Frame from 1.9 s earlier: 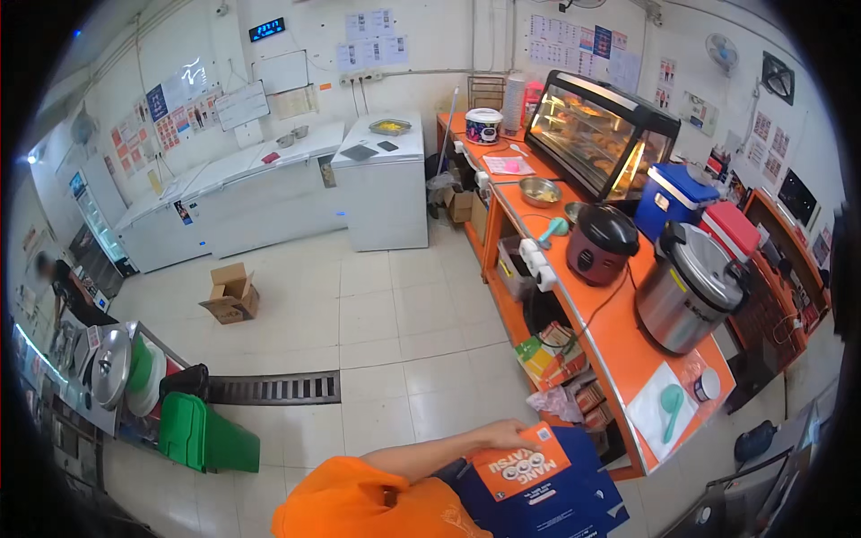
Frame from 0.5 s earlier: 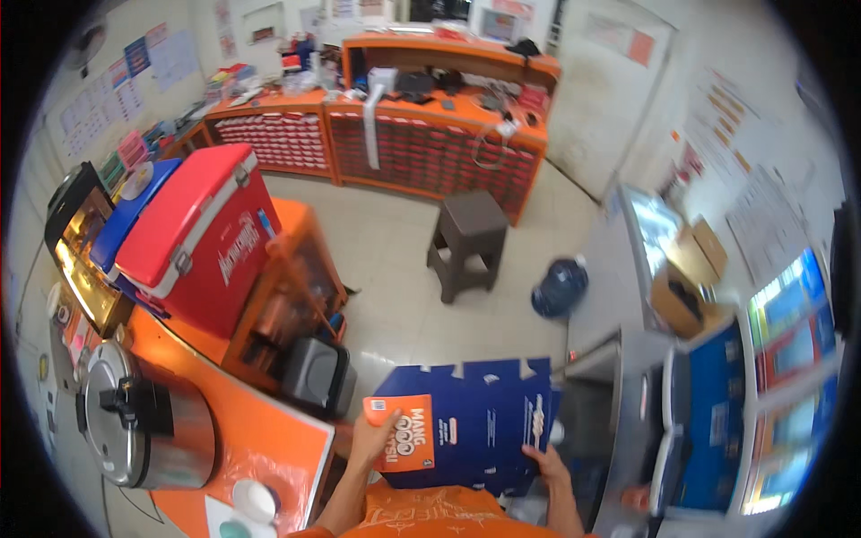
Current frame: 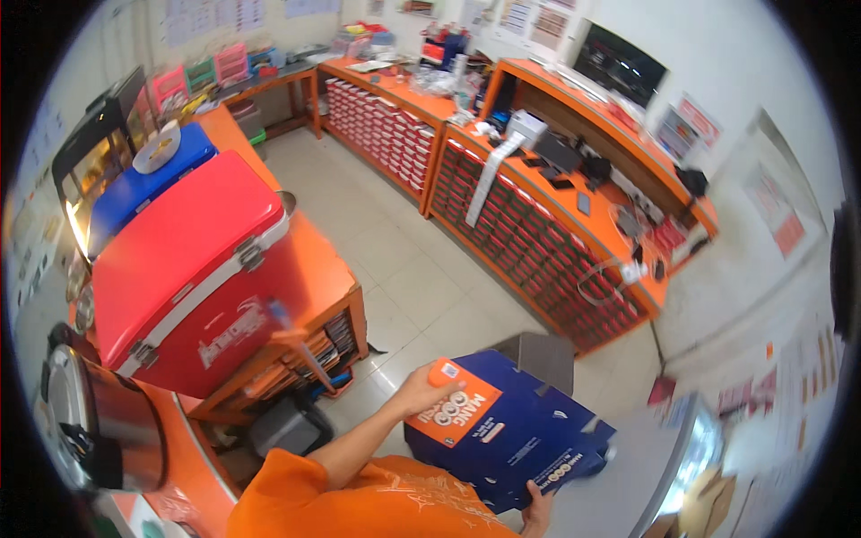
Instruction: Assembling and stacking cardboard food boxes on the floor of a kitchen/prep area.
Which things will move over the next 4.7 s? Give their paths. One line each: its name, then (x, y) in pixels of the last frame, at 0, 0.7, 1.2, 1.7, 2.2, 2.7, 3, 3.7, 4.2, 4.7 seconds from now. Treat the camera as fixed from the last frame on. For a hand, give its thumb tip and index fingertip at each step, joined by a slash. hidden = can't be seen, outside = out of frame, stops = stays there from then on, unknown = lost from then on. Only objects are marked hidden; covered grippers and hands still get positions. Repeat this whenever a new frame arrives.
stack of flat cardboard box blanks: (504, 428) (433, 187) (360, 139) (307, 154) (313, 203) (316, 202) (317, 199) (306, 195) stops
stack of flat cardboard box blanks: hidden hidden hidden hidden hidden hidden hidden (315, 198) (317, 193) (305, 176)
left hand: (463, 383)/(456, 377) (383, 162)/(379, 170) (322, 147)/(326, 154) (281, 168)/(295, 176) (298, 211)/(293, 212) (301, 196)/(304, 193) (303, 193)/(306, 191) (302, 196)/(299, 197) (302, 203)/(297, 205) (297, 188)/(293, 188)
right hand: (533, 479)/(548, 462) (474, 198)/(475, 200) (386, 120)/(388, 123) (322, 141)/(322, 140) (328, 202)/(324, 200) (307, 196)/(305, 191) (306, 195)/(307, 191) (308, 200)/(310, 197) (318, 181)/(316, 184) (324, 169)/(324, 168)

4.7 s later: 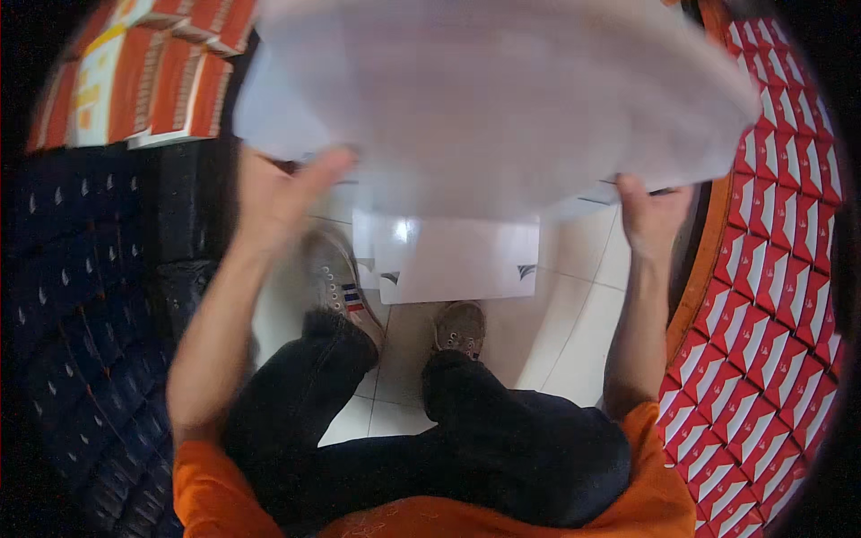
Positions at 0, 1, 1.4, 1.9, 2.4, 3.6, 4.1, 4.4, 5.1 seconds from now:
stack of flat cardboard box blanks: (484, 108) (338, 284) (373, 352) (331, 353) (349, 321) (361, 334) (332, 359) (326, 378) (374, 322)
left hand: (355, 159)/(343, 125) (254, 458)/(169, 372) (389, 443)/(333, 420) (379, 398)/(391, 382) (347, 365)/(316, 361) (283, 376)/(303, 346) (274, 375)/(285, 354) (281, 358)/(278, 339) (395, 421)/(383, 402)
right hand: (607, 177)/(614, 166) (669, 112)/(625, 68) (552, 265)/(522, 221) (358, 368)/(370, 317) (416, 287)/(415, 267) (430, 184)/(401, 200) (279, 306)/(288, 233) (254, 354)/(264, 262) (489, 368)/(482, 316)

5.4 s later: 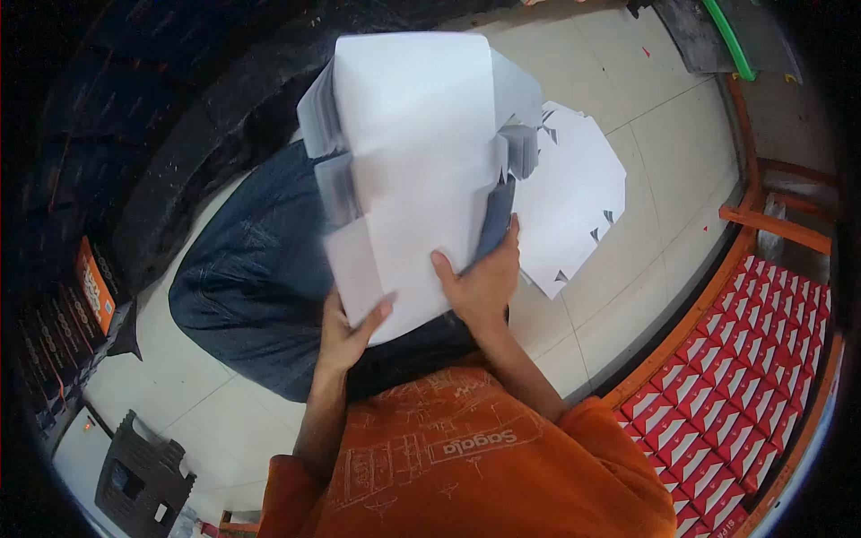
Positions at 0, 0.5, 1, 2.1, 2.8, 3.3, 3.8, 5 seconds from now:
stack of flat cardboard box blanks: (417, 188) (449, 174) (448, 170) (436, 174) (441, 206) (439, 277) (449, 266) (417, 258)
left hand: (382, 304)/(369, 277) (427, 267)/(404, 272) (395, 272)/(364, 255) (436, 232)/(424, 207) (350, 248)/(380, 231) (370, 333)/(390, 319) (378, 310)/(375, 284) (321, 291)/(349, 278)
right hand: (444, 252)/(520, 214) (554, 304)/(530, 251) (466, 287)/(450, 256) (466, 236)/(463, 208) (530, 248)/(502, 237) (524, 310)/(509, 308) (520, 303)/(516, 268) (463, 172)/(474, 123)

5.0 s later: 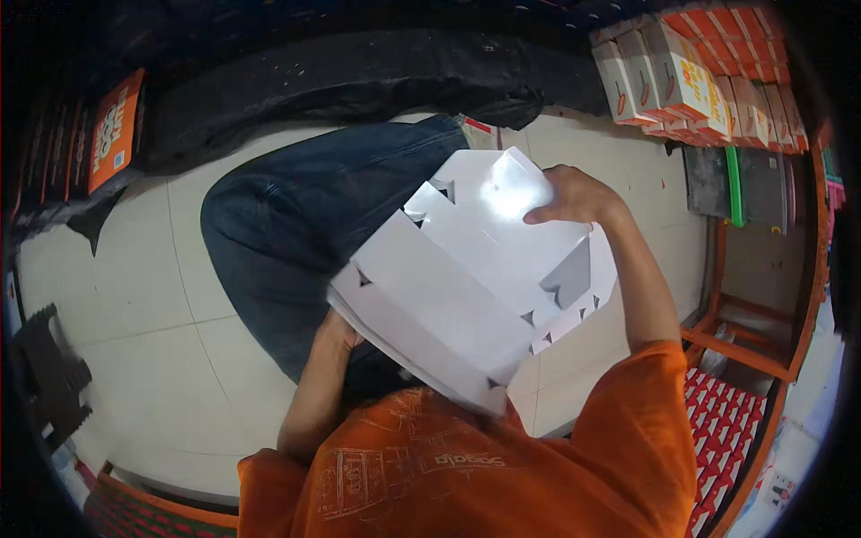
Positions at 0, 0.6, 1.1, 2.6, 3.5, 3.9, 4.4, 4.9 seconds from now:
stack of flat cardboard box blanks: (464, 276) (490, 285) (492, 302) (511, 267) (473, 229) (467, 257) stops
blue and orange Mang Katsu box: hidden hidden hidden hidden hidden (421, 250) (456, 202) (492, 218)
left hand: (357, 271)/(378, 272) (400, 261)/(419, 273) (439, 286)/(439, 283) (399, 300)/(396, 286) (508, 293)/(478, 239) (463, 285)/(447, 280) (475, 240)/(475, 207) (452, 328)/(456, 305)
right hand: (538, 221)/(550, 190) (527, 263)/(520, 228) (478, 345)/(480, 287) (527, 317)/(534, 292) (489, 152)/(512, 140) (490, 166)/(493, 161) (503, 332)/(518, 303) (539, 259)/(559, 226)

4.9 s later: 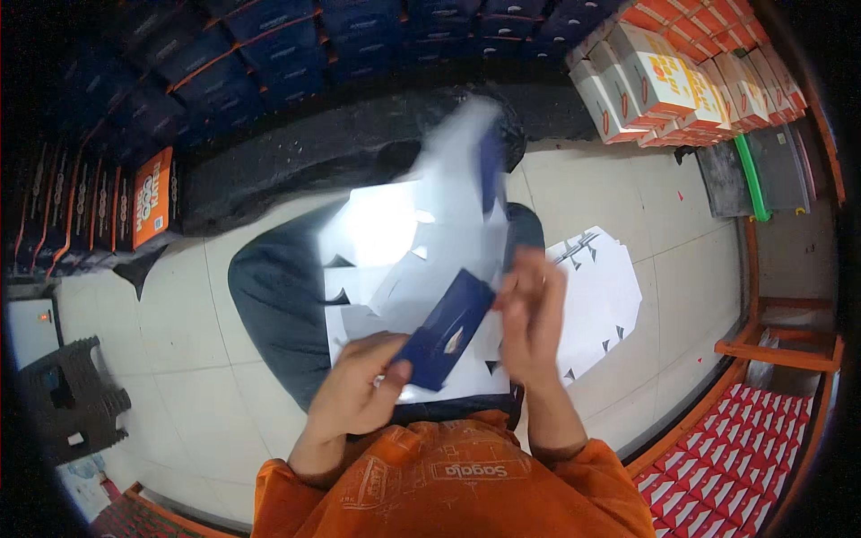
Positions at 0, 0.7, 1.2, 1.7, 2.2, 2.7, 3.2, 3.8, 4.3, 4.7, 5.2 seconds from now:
blue and orange Mang Katsu box: (444, 262) (412, 297) (395, 314) (387, 290) (399, 317) (406, 310) (377, 334) (284, 235) (195, 177) stops
left hand: (417, 362)/(421, 341) (391, 372)/(385, 348) (411, 361)/(416, 353) (364, 306)/(379, 282) (398, 300)/(396, 280) (272, 365)/(295, 286) (373, 398)/(346, 276) (236, 303)/(252, 274) (492, 319)/(461, 279) (493, 326)/(468, 285) (447, 312)/(425, 265)
right hand: (492, 294)/(511, 260) (482, 322)/(482, 231) (450, 349)/(450, 329) (414, 383)/(428, 321) (452, 321)/(462, 273) (451, 321)/(452, 264) (411, 403)/(397, 317) (278, 252)/(287, 229) (225, 161)/(260, 153) (570, 258)/(549, 261) (487, 371)/(493, 351)

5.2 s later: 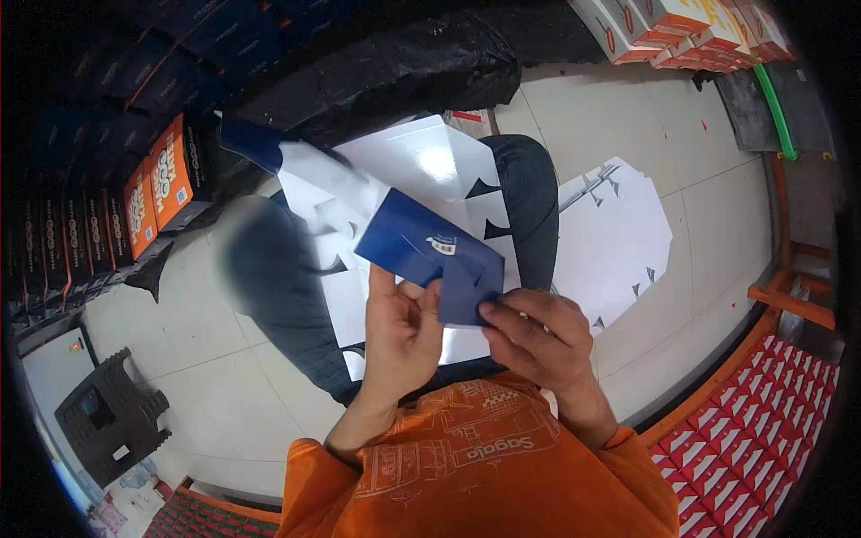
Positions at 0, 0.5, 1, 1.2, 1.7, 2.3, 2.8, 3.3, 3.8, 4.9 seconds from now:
blue and orange Mang Katsu box: (383, 222) (401, 204) (364, 322) (365, 305) (376, 287) (341, 261) (378, 284) (353, 262) (308, 330) (261, 315)
left hand: (435, 274)/(404, 222) (465, 327)/(451, 268) (341, 349)/(335, 361) (340, 396)/(336, 368) (394, 333)/(397, 327) (317, 287)/(323, 257) (374, 277)/(366, 247) (299, 357)/(329, 296) (296, 361)/(321, 260) (221, 293)/(237, 239)
right hand: (493, 338)/(495, 316) (470, 309)/(499, 287) (405, 343)/(396, 299) (433, 345)/(413, 261) (430, 341)/(433, 305) (397, 373)/(388, 326) (430, 292)/(399, 255) (427, 300)/(392, 221) (387, 285)/(384, 266) (284, 305)/(298, 244)

